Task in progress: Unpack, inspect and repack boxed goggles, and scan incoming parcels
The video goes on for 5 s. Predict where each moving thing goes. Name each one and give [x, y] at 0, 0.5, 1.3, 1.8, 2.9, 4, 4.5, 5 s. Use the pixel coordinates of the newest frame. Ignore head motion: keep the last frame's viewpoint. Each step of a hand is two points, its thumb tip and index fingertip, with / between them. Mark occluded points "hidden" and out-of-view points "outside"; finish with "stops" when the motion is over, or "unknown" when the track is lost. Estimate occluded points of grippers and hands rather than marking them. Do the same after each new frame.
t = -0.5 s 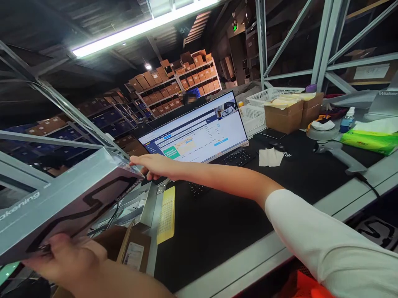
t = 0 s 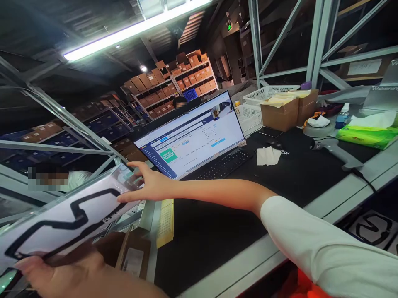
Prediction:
white goggles box: [68, 219] [61, 192] [49, 197] [148, 180] [78, 197] hidden hidden [157, 174]
left hand: [31, 255]/[43, 220] [140, 193]/[74, 210] [119, 207]/[47, 227] [158, 207]/[118, 191] [112, 209]/[94, 207] unknown
right hand: [113, 207]/[124, 165] [125, 187]/[128, 183] [163, 187]/[161, 185] [169, 182]/[172, 150] [164, 191]/[160, 181] [160, 198]/[158, 184] [159, 199]/[158, 186] [178, 175]/[176, 147]

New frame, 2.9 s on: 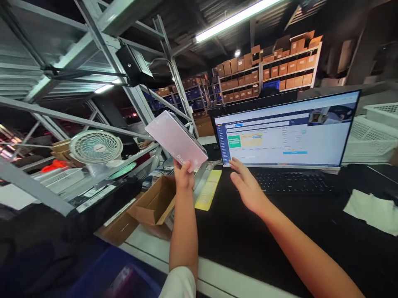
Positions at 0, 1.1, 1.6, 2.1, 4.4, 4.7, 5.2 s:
white goggles box: [177, 142] hidden hidden [234, 154] [281, 222] [243, 224] [242, 220]
right hand: [232, 172]/[227, 160] [225, 176]/[225, 162] [224, 176]/[224, 164] [257, 166]/[258, 137] unknown

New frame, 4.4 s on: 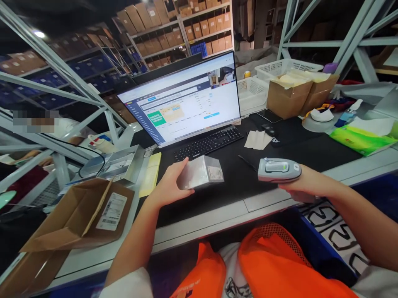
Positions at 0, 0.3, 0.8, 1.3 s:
white goggles box: [200, 173] [179, 189] stops
grey handheld barcode scanner: hidden [311, 152] [319, 149] [319, 149]
left hand: [191, 189]/[187, 158] [176, 198]/[175, 173] [180, 192]/[175, 175] [181, 195]/[174, 176]

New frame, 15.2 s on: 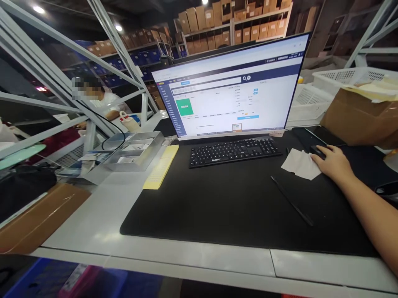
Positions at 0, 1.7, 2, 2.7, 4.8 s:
black plastic parcel with labels: [22, 190] hidden hidden [177, 175] [221, 161]

